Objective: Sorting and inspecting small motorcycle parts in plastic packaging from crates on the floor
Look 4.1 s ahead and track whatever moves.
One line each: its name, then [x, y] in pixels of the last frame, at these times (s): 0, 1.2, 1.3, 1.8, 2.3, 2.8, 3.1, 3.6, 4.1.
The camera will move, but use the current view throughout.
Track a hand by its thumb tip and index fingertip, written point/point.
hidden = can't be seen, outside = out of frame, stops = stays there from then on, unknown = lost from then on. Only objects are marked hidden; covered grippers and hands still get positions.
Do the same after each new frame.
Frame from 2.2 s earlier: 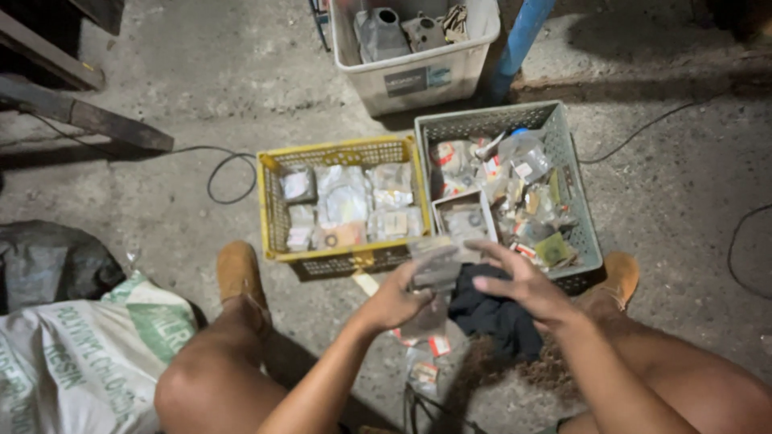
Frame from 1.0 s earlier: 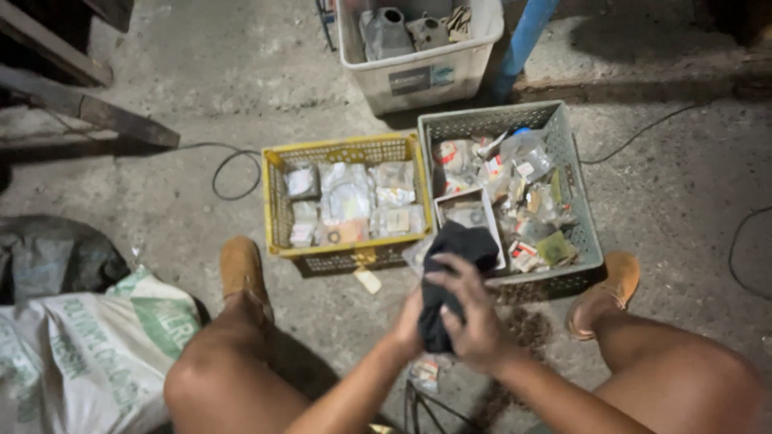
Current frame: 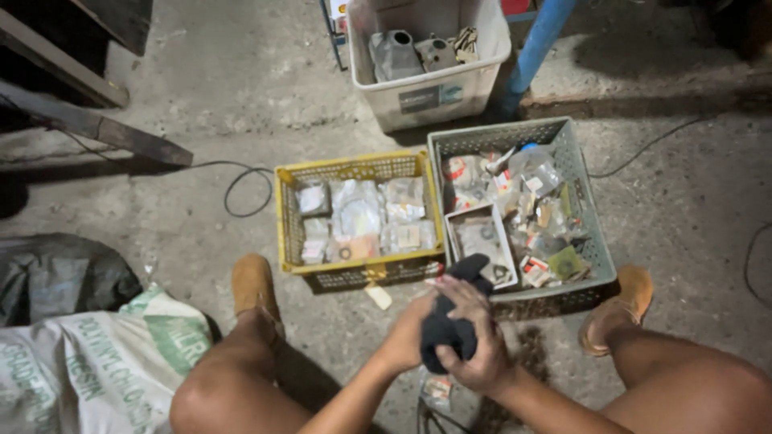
black cloth rag: [449, 316] [473, 299] [475, 292] [479, 329] [474, 300] [443, 324] [435, 336] [448, 327] [445, 301]
bunch of clear plastic part packets: hidden [444, 288] [430, 287] [431, 280] [437, 282] [423, 268] [420, 266] [422, 268] [411, 274]
left hand: [447, 337]/[453, 302] [445, 306]/[457, 310] [425, 280]/[427, 285] [426, 263]/[428, 259] [427, 268]/[431, 273] [423, 279]/[442, 287] [412, 277]/[438, 285] [421, 278]/[432, 284] [404, 259]/[411, 263]
right hand: [436, 347]/[444, 304] [473, 265]/[479, 246] [483, 251]/[484, 240] [447, 295]/[455, 296] [468, 262]/[485, 244] [441, 314]/[440, 290] [431, 316]/[429, 298] [443, 285]/[444, 275] [440, 273]/[447, 256]

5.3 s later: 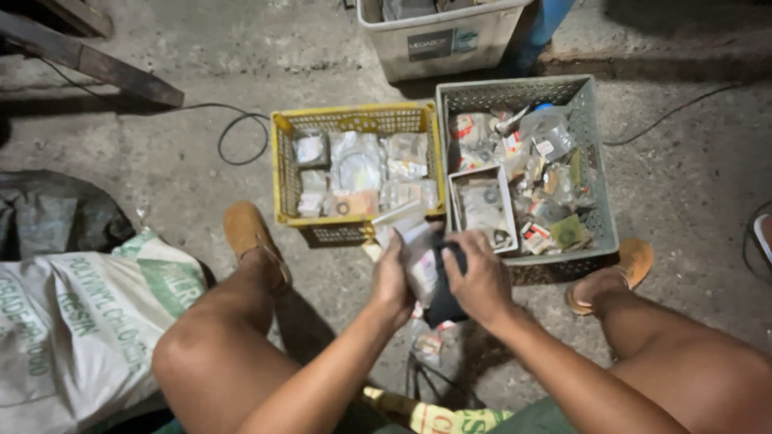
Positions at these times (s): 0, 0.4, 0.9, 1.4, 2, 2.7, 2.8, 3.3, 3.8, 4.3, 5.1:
black cloth rag: [445, 287] [466, 325] [479, 329] [552, 311] [450, 289] [496, 257] [484, 299] [509, 249] [500, 278] [428, 308] [479, 302]
bunch of clear plastic part packets: [413, 247] [408, 233] [423, 249] [459, 246] [449, 232] [452, 260] [448, 254] [453, 283] [434, 265] [424, 236] [411, 245]
left hand: [398, 218]/[414, 225] [392, 202]/[400, 208] [423, 224]/[413, 220] [436, 267]/[428, 232] [453, 301]/[464, 280] [450, 292]/[458, 269] [443, 285]/[451, 261] [446, 265]/[454, 261] [430, 243]/[442, 250] [418, 238]/[457, 224] [406, 225]/[404, 219]
right hand: [446, 254]/[448, 242] [445, 263]/[449, 262] [450, 278]/[450, 286] [527, 276]/[509, 250] [440, 300]/[448, 249] [502, 216]/[497, 208] [485, 248]/[481, 238] [515, 204]/[515, 198] [514, 223]/[512, 215] [433, 289]/[430, 272] [467, 250]/[458, 239]

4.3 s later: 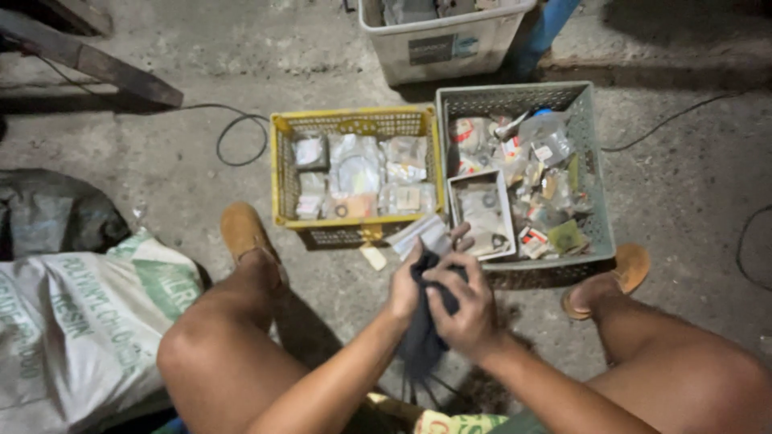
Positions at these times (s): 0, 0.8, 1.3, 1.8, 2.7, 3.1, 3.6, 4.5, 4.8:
black cloth rag: [426, 311] [476, 304] [476, 320] [486, 332] [530, 266] [478, 276] [489, 254] [435, 287] [449, 282]
bunch of clear plastic part packets: [422, 239] [409, 248] [409, 243] [414, 244] [437, 248] [443, 303] [443, 270] [419, 216] [412, 222]
left hand: [416, 240]/[454, 227] [404, 227]/[401, 222] [408, 223]/[408, 218] [413, 226]/[389, 253] [443, 278]/[444, 255] [456, 316]/[467, 276] [434, 291]/[448, 263] [422, 236]/[438, 239] [407, 209]/[410, 207]
right hand: [431, 291]/[428, 274] [465, 253]/[455, 242] [442, 275]/[449, 278] [461, 285]/[458, 292] [533, 254]/[517, 226] [479, 237]/[464, 231] [479, 222]/[477, 212] [436, 266]/[446, 228] [441, 264]/[463, 217]

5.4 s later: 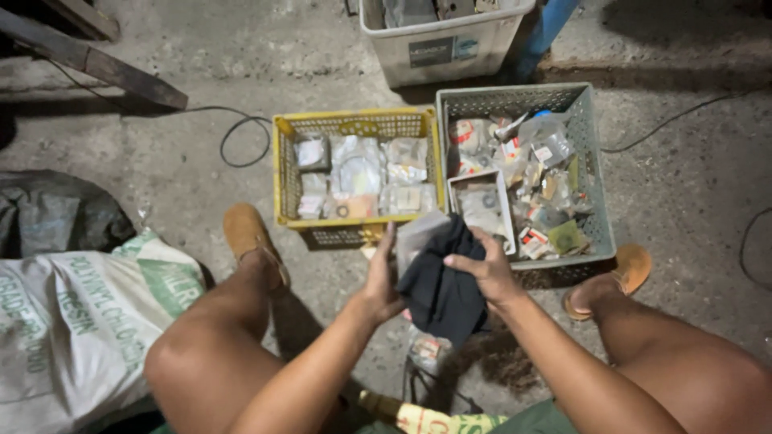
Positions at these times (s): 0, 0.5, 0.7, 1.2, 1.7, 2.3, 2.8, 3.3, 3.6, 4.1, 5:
black cloth rag: [444, 283] [441, 304] [452, 281] [453, 263] [482, 257] [512, 304] [500, 322] [510, 349] [488, 341] [444, 258] [452, 274]
bunch of clear plastic part packets: [417, 237] [408, 238] [404, 252] [427, 254] [440, 255] [431, 250] [429, 256] [433, 268] [440, 264] [438, 254] [435, 238]
left hand: [395, 205]/[415, 235] [411, 230]/[416, 229] [395, 229]/[403, 235] [433, 252]/[450, 253] [423, 224]/[455, 231] [435, 226]/[437, 220] [409, 229]/[415, 222] [421, 229]/[418, 218] [425, 237]/[442, 232] [433, 236]/[437, 242] [428, 248]/[452, 253]
right hand: [440, 264]/[451, 235] [433, 283]/[447, 245] [448, 265]/[467, 221] [452, 245]/[453, 229] [482, 224]/[479, 214] [477, 250]/[481, 262] [456, 285]/[462, 286] [472, 321]/[476, 324] [471, 267]/[440, 255] [444, 272]/[466, 221] [460, 246]/[462, 243]

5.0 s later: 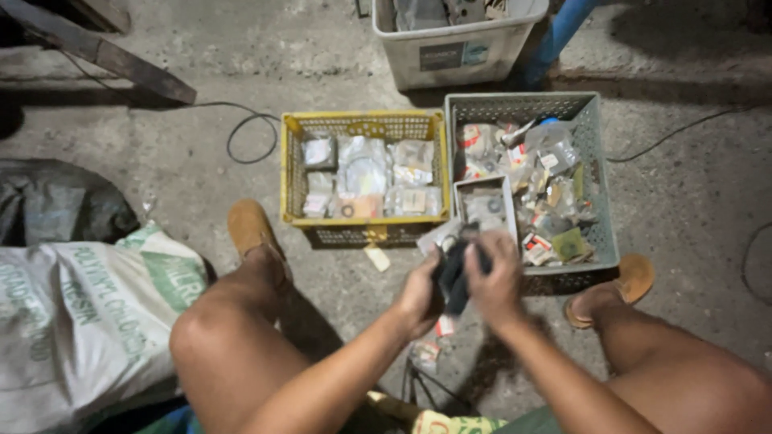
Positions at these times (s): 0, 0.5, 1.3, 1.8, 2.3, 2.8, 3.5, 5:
black cloth rag: [458, 275] [498, 337] [474, 334] [460, 330] [460, 306] [462, 323] [490, 270] [457, 285]
bunch of clear plastic part packets: [442, 239] [430, 252] [446, 283] [448, 280] [453, 256] [445, 267] [422, 236] [423, 246]
left hand: [434, 249]/[457, 255] [409, 216]/[431, 232] [443, 249]/[453, 256] [439, 258]/[454, 269] [461, 273]/[463, 283] [448, 254]/[452, 257] [432, 235]/[429, 226] [436, 251]/[464, 258]
right hand: [468, 247]/[469, 244] [470, 300]/[477, 267] [458, 295]/[451, 293] [448, 279]/[452, 293] [466, 270]/[475, 283] [459, 284]/[473, 294] [535, 241]/[530, 242] [470, 265]/[465, 249]

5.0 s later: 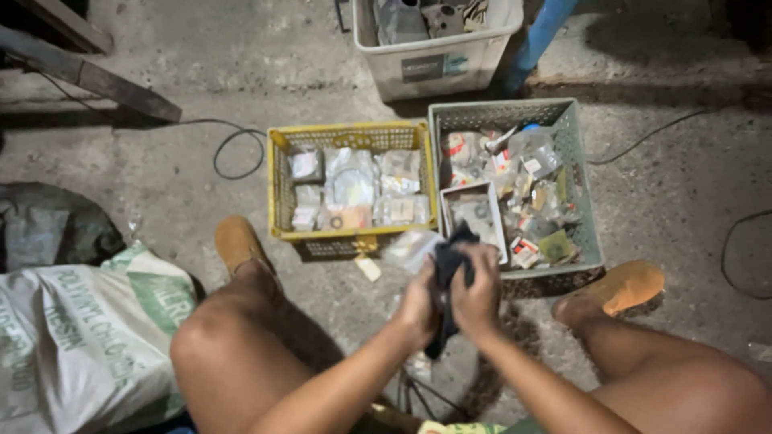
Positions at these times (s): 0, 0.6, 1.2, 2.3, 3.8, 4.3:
black cloth rag: [446, 287] [473, 307] [464, 331] [446, 266] [445, 345] [439, 324]
left hand: [425, 255]/[454, 261] [430, 224]/[428, 219] [400, 230]/[416, 228] [430, 247]/[436, 247] [396, 212]/[422, 228] [366, 202]/[388, 219]
right hand: [459, 267]/[453, 251] [460, 249]/[456, 261] [446, 299]/[462, 312] [457, 266]/[470, 238] [413, 308]/[436, 296] [430, 281]/[425, 278]

